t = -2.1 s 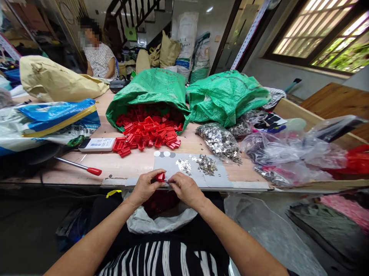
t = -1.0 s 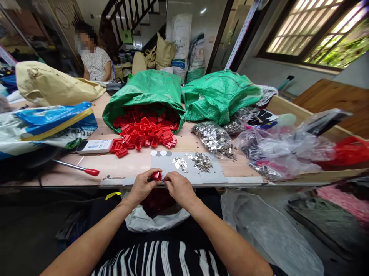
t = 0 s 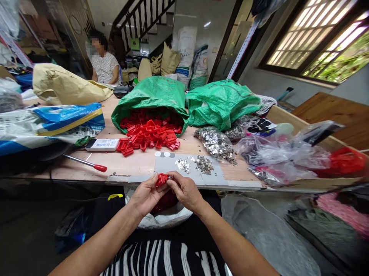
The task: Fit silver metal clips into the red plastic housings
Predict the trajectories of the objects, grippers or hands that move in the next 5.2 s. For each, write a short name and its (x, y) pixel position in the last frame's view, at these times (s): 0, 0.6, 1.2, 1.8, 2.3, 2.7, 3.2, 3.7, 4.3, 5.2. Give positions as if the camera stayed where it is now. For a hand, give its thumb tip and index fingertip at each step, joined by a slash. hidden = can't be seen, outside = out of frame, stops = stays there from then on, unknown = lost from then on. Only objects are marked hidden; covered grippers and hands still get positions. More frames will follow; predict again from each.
heap of red plastic housings: (149, 136) (149, 136) (145, 136) (143, 139) (145, 145) (144, 148) (145, 147) (145, 147) (145, 146) (139, 148)
left hand: (158, 174)/(161, 174) (159, 199)/(159, 194) (151, 190)/(153, 188) (146, 149)/(132, 138) (146, 158)/(133, 151) (148, 163)/(133, 149) (149, 166)/(140, 150) (153, 170)/(148, 154) stops
right hand: (168, 181)/(164, 177) (174, 163)/(172, 162) (149, 126)/(152, 118) (145, 131)/(151, 126) (144, 142)/(149, 136) (139, 149)/(146, 142) (138, 156)/(143, 144) (152, 154)/(155, 144) (165, 140)/(170, 137) (158, 144)/(158, 138)

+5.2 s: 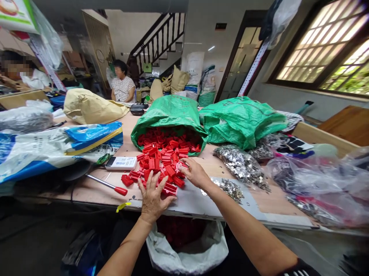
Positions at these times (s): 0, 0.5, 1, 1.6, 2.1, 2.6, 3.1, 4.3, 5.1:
red plastic housing: hidden hidden (184, 205) (192, 230) (195, 227) (194, 223) (206, 250) (198, 244) (207, 254)
small yellow-handled screwdriver: hidden hidden (195, 212) (222, 207) (225, 205) (228, 203) (248, 242) hidden (245, 251)
silver metal clip: hidden hidden hidden hidden hidden hidden (237, 244) hidden (233, 253)
left hand: (174, 195)/(168, 177) (169, 196)/(164, 179) (171, 204)/(167, 188) (199, 234)/(190, 214) (200, 231)/(192, 215) (198, 227)/(190, 207) (212, 258)/(207, 234) (204, 254)/(200, 227) (214, 268)/(207, 239)
right hand: (179, 167)/(178, 159) (172, 192)/(169, 186) (190, 212)/(189, 210) (219, 209)/(216, 205) (213, 201)/(209, 197) (224, 203)/(223, 202) (239, 237)/(238, 237) unknown

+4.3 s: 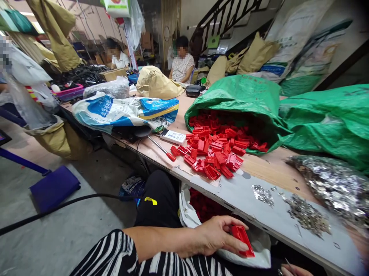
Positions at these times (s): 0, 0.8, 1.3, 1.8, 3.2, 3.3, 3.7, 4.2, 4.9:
red plastic housing: (242, 240) (250, 255) (249, 254) (247, 233) (247, 239) (246, 238) (243, 232) (242, 234) (247, 238)
small yellow-handled screwdriver: hidden outside outside outside (274, 248) (273, 246) (269, 240) (270, 240) (260, 236)
silver metal clip: hidden outside outside (292, 273) (260, 237) (259, 236) (258, 238) (255, 234) hidden
left hand: (250, 253)/(247, 228) (260, 272)/(254, 243) (257, 268)/(251, 242) (254, 242)/(244, 219) (250, 229)/(257, 235) (248, 229)/(255, 234) (243, 224)/(250, 224) (242, 223)/(246, 224) (247, 224)/(251, 227)

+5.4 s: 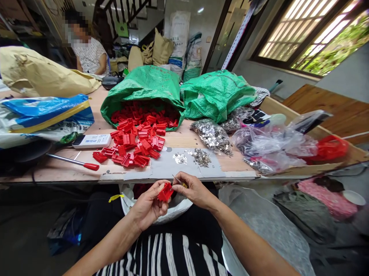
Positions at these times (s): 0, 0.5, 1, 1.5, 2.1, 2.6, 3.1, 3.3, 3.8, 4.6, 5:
red plastic housing: (165, 192) (169, 189) (163, 181) (159, 181) (157, 180) (157, 175) (155, 170) (158, 169) (160, 170) stops
small yellow-handled screwdriver: (180, 182) (182, 181) hidden hidden hidden (184, 153) (170, 168) (172, 171) (173, 173) stops
silver metal clip: hidden hidden hidden hidden hidden (179, 156) (162, 171) (164, 173) (165, 176) hidden hidden
left hand: (164, 185)/(167, 183) (167, 179)/(173, 181) (167, 183)/(166, 176) (161, 180)/(160, 172) (160, 179)/(159, 171) (157, 173)/(157, 165) (155, 167)/(155, 158) (157, 167)/(158, 158) (160, 170)/(161, 160) (166, 176)/(167, 166) (167, 176)/(167, 167)
right hand: (174, 186)/(175, 186) (175, 186)/(180, 185) (188, 167)/(186, 166) (186, 156)/(185, 156) (182, 155)/(180, 154) (179, 155)/(178, 156) (164, 170)/(164, 173) (166, 172)/(165, 175) (167, 176)/(166, 177) (175, 176)/(171, 174) (174, 176)/(169, 176)

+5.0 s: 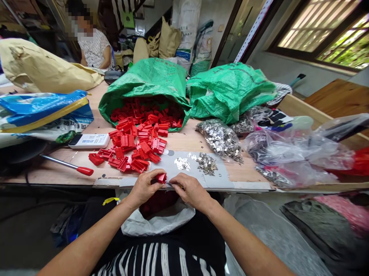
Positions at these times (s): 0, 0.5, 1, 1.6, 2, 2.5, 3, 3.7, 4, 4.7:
red plastic housing: (161, 178) (161, 179) (161, 180) (163, 179) (151, 181) (148, 180) (153, 185) (160, 195) (161, 196) hidden
left hand: (166, 185)/(167, 174) (165, 185)/(167, 175) (163, 187)/(165, 177) (165, 185)/(169, 175) (156, 180)/(154, 174) (144, 172)/(149, 173) (149, 175)/(152, 174) (158, 188)/(159, 189) (159, 191)/(159, 190) (157, 204)/(156, 198)
right hand: (174, 185)/(168, 184) (173, 186)/(167, 185) (173, 187)/(169, 187) (171, 185)/(167, 186) (174, 182)/(169, 179) (158, 185)/(151, 170) (161, 181)/(154, 179) (162, 200)/(163, 188) (164, 200)/(167, 196) (183, 179)/(183, 180)

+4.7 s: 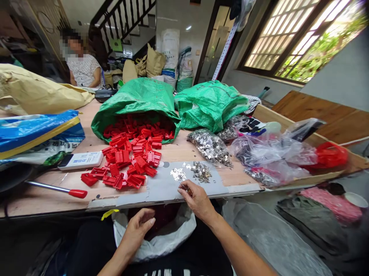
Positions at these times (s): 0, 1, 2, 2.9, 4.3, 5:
red plastic housing: hidden (144, 200) (155, 211) (148, 198) (159, 211) (156, 206)
small yellow-handled screwdriver: hidden (193, 185) hidden (185, 184) (172, 201) hidden
left hand: (157, 220)/(155, 213) (153, 208)/(142, 190) (147, 212)/(156, 206) (153, 201)/(149, 189) (164, 218)/(164, 202) (161, 208)/(160, 200)
right hand: (181, 189)/(181, 191) (185, 184)/(185, 186) (185, 176)/(183, 175) (178, 185)/(177, 186) (164, 210)/(167, 203) (186, 173)/(184, 172)

